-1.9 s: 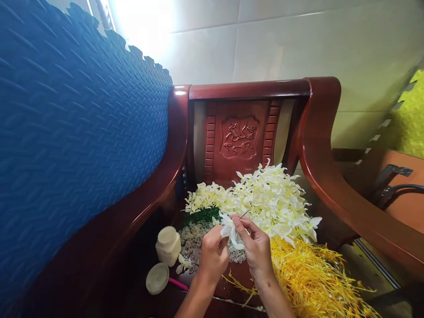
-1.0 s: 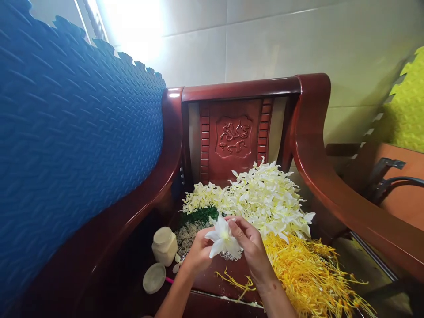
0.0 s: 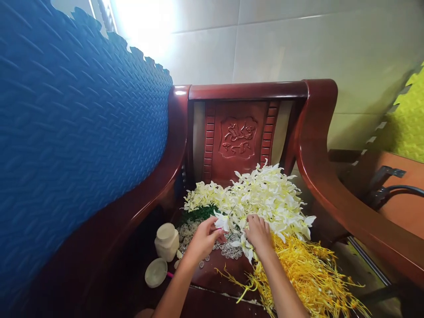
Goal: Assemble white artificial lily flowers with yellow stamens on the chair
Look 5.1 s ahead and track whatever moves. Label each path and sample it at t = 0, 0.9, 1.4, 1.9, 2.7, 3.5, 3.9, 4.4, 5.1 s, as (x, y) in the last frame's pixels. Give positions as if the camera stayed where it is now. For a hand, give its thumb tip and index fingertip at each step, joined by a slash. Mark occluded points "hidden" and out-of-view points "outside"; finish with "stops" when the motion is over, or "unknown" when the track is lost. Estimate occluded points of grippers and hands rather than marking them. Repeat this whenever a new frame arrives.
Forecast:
left hand: (226, 231)/(226, 229) (218, 239)/(219, 235) (217, 242)/(219, 238) (218, 238)/(217, 236) (220, 229)/(221, 225) (226, 229)/(230, 226) (225, 230)/(229, 228) (225, 229)/(230, 224) (225, 229)/(230, 229)
right hand: (251, 228)/(247, 221) (245, 220)/(242, 217) (243, 218)/(241, 221) (231, 213)/(230, 217) (237, 211)/(234, 215) (236, 222)/(232, 220) (233, 224)/(229, 220) (233, 224)/(233, 216) (236, 226)/(235, 224)

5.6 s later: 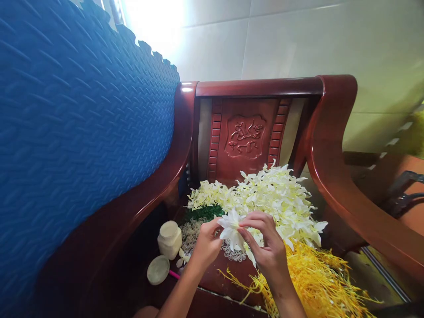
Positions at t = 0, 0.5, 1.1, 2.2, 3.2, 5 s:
white artificial lily flower: (232, 228) (232, 227) (232, 231) (205, 216) (198, 221) hidden
left hand: (228, 232)/(234, 231) (226, 227)/(232, 229) (221, 229)/(230, 229) (226, 222)/(221, 225) (221, 217)/(221, 215) unknown
right hand: (243, 230)/(241, 227) (242, 229)/(241, 224) (239, 229)/(240, 228) (238, 222)/(238, 224) (235, 227)/(230, 226) (278, 228)/(275, 223)

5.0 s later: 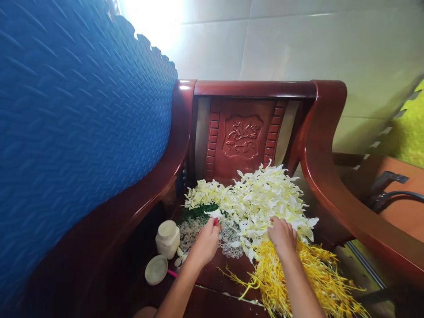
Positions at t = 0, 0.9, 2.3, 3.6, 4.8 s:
white artificial lily flower: hidden (227, 222) (242, 234) (237, 225) (235, 228)
right hand: (274, 226)/(271, 221) (269, 205)/(272, 206) (257, 206)/(259, 211) (251, 218)/(254, 220) (244, 226)/(244, 226)

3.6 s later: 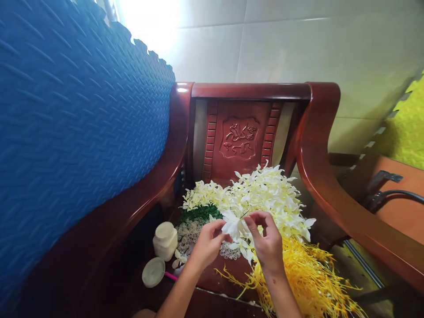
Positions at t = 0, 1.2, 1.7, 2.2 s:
white artificial lily flower: (233, 225) (231, 229) (232, 231) (225, 228)
left hand: (229, 235)/(234, 235) (231, 235)/(236, 233) (230, 236)/(237, 234) (221, 232)/(229, 232)
right hand: (247, 218)/(249, 220) (239, 227)/(239, 226) (241, 229)/(239, 227) (233, 226)/(234, 232)

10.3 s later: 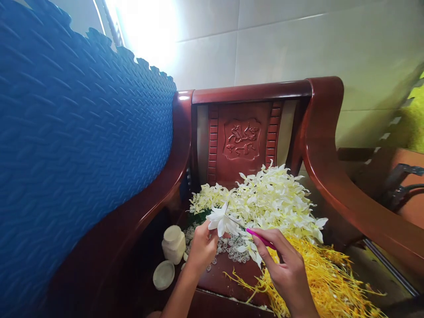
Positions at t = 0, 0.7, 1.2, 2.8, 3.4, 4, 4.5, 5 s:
white artificial lily flower: (222, 220) (224, 221) (225, 220) (286, 281) (281, 274) (273, 264) (225, 223) (217, 218)
pink-handled glue tool: (253, 232) (256, 233) (257, 232) hidden (175, 283) stops
left hand: (220, 229)/(228, 226) (222, 231)/(230, 229) (225, 230)/(230, 231) (273, 291)/(278, 298) (270, 290)/(268, 296) (266, 283)/(271, 288) (226, 234)/(230, 234) (222, 227)/(222, 233)

